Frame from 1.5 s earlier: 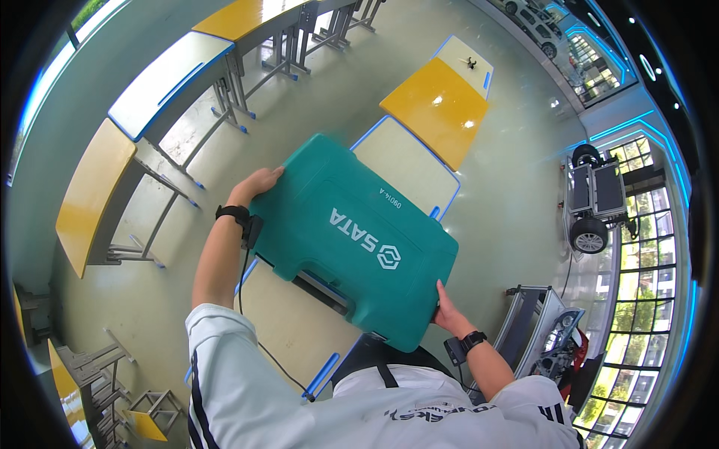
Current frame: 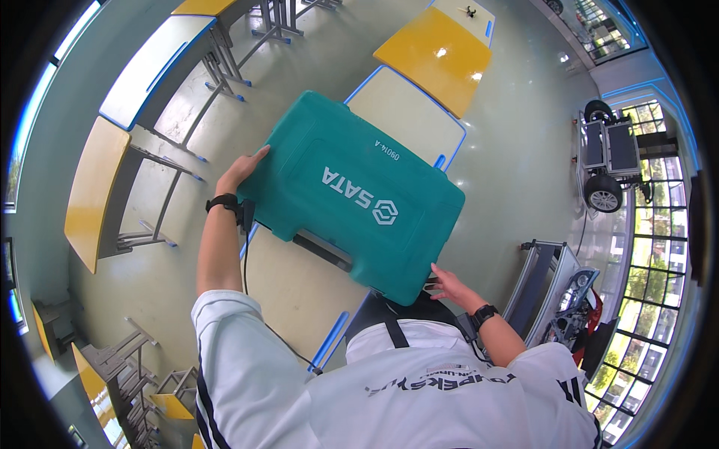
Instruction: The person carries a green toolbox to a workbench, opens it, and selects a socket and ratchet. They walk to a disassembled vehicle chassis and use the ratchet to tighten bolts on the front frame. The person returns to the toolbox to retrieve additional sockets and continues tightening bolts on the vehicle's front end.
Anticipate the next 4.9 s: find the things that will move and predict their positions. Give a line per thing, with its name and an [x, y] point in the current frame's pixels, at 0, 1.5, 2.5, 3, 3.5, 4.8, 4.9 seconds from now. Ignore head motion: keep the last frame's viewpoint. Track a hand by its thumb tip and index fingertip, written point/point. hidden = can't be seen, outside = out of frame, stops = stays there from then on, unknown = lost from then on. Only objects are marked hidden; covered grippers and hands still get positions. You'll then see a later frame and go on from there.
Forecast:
green SATA toolbox: [353, 196] [372, 200] [368, 199] [378, 195] [389, 191] [400, 202] [400, 202]
left hand: [269, 148]/[254, 160] [270, 272]/[270, 282] [284, 285]/[289, 288] [316, 298]/[319, 308] [334, 304]/[338, 312] [380, 306]/[384, 296] [380, 306]/[385, 297]
right hand: [434, 265]/[430, 270] [458, 195]/[447, 214] [452, 177]/[443, 194] [453, 160]/[448, 178] [460, 140]/[450, 154] [433, 121]/[425, 136] [433, 121]/[426, 136]

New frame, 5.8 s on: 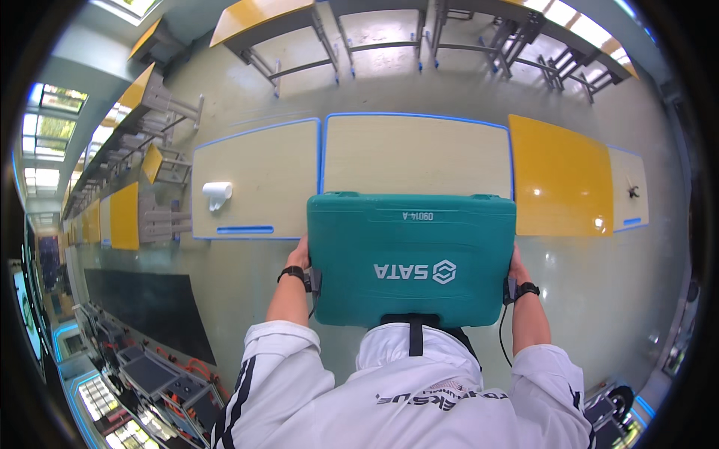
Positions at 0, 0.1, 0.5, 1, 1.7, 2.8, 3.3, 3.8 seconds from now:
green SATA toolbox: [411, 260] [403, 258] [414, 269] [512, 321] [541, 378] [543, 443] outside outside
left hand: [310, 230]/[322, 238] [303, 233]/[315, 240] [320, 214]/[328, 224] [527, 218]/[515, 226] [594, 319]/[583, 320] [587, 418]/[580, 416] outside outside
right hand: [506, 235]/[492, 238] [502, 235]/[488, 236] [503, 279]/[488, 274] [515, 381]/[512, 372] [495, 437]/[495, 425] outside outside outside

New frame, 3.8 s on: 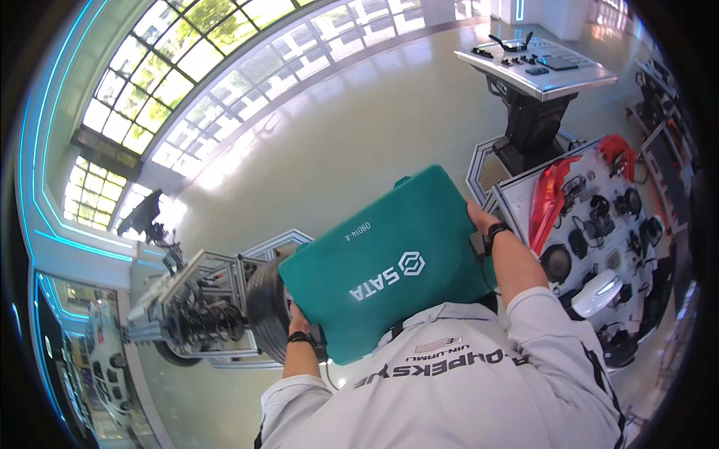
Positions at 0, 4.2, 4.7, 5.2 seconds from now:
green SATA toolbox: [385, 264] [143, 192] [135, 193] [122, 198]
left hand: [292, 295]/[305, 294] [130, 209]/[134, 209] [126, 210]/[129, 208] [117, 215]/[120, 214]

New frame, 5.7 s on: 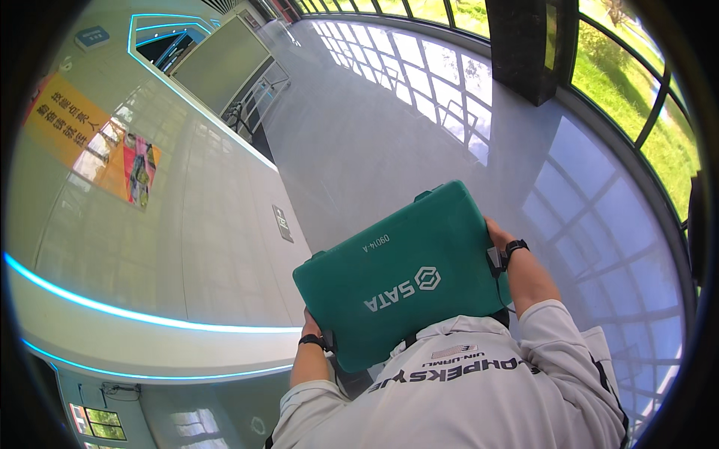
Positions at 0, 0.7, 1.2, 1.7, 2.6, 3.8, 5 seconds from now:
green SATA toolbox: [400, 278] [326, 143] [309, 122] [299, 87] [298, 52] [289, 38] [268, 42]
left hand: [306, 304]/[323, 313] [269, 171]/[277, 179] [262, 140]/[266, 144] [263, 108]/[266, 116] [271, 63]/[276, 67] [273, 46]/[273, 50] [254, 49]/[257, 51]
right hand: [480, 214]/[469, 223] [372, 101]/[373, 111] unknown

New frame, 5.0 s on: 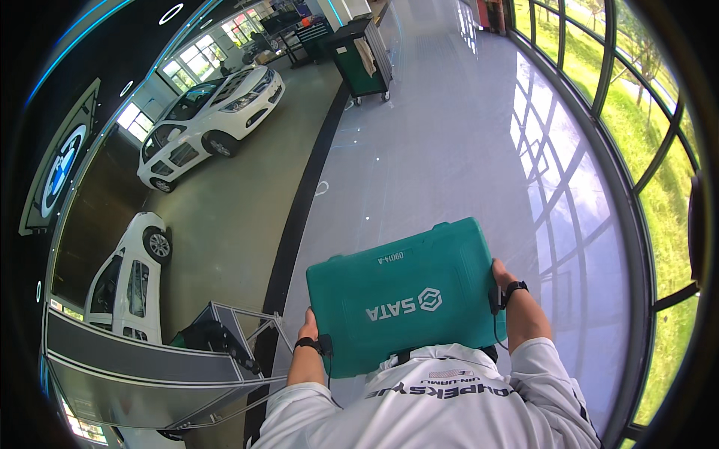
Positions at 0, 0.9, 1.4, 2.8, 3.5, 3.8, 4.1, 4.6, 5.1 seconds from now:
green SATA toolbox: [402, 299] [403, 109] [392, 64] [371, 26] [364, 28] stops
left hand: [311, 302]/[325, 312] [346, 120]/[353, 132] [353, 67]/[358, 80] [351, 33]/[354, 39] [364, 31]/[361, 36] [366, 32]/[362, 36] [365, 32]/[362, 37] [367, 34]/[364, 38] [353, 36]/[356, 42]
right hand: [490, 252]/[484, 263] [451, 86]/[451, 99] [423, 48]/[425, 58] [381, 17]/[383, 22] [382, 19]/[382, 22] [381, 22]/[382, 25] [381, 20]/[380, 23] [379, 19]/[379, 21] [363, 21]/[367, 25]

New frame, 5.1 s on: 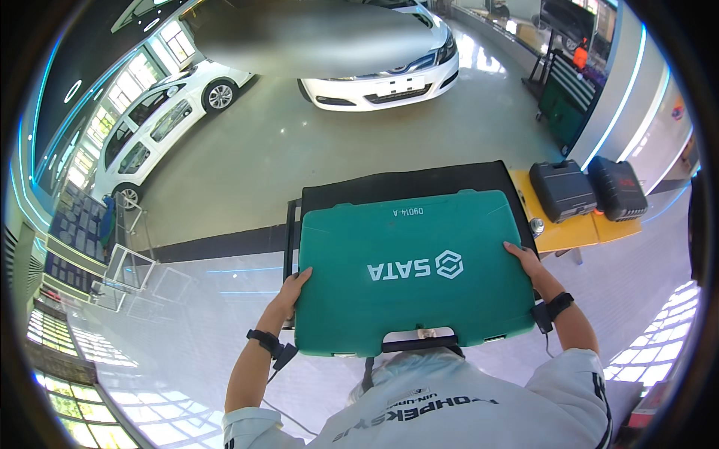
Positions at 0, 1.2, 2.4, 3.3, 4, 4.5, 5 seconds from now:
green SATA toolbox: [411, 273] [414, 290] [426, 287] [409, 233] [412, 248] [409, 259] [392, 272]
left hand: [309, 271]/[314, 278] [305, 338]/[340, 342] [300, 330]/[310, 331] [395, 349]/[388, 345] [381, 344]/[381, 346] [395, 344]/[386, 347] [385, 360]/[385, 354]
right hand: [506, 244]/[505, 253] [519, 322]/[494, 327] [511, 339]/[527, 320] [471, 70]/[475, 64] [473, 122]/[473, 126] [493, 146]/[493, 134] [469, 328]/[462, 318]

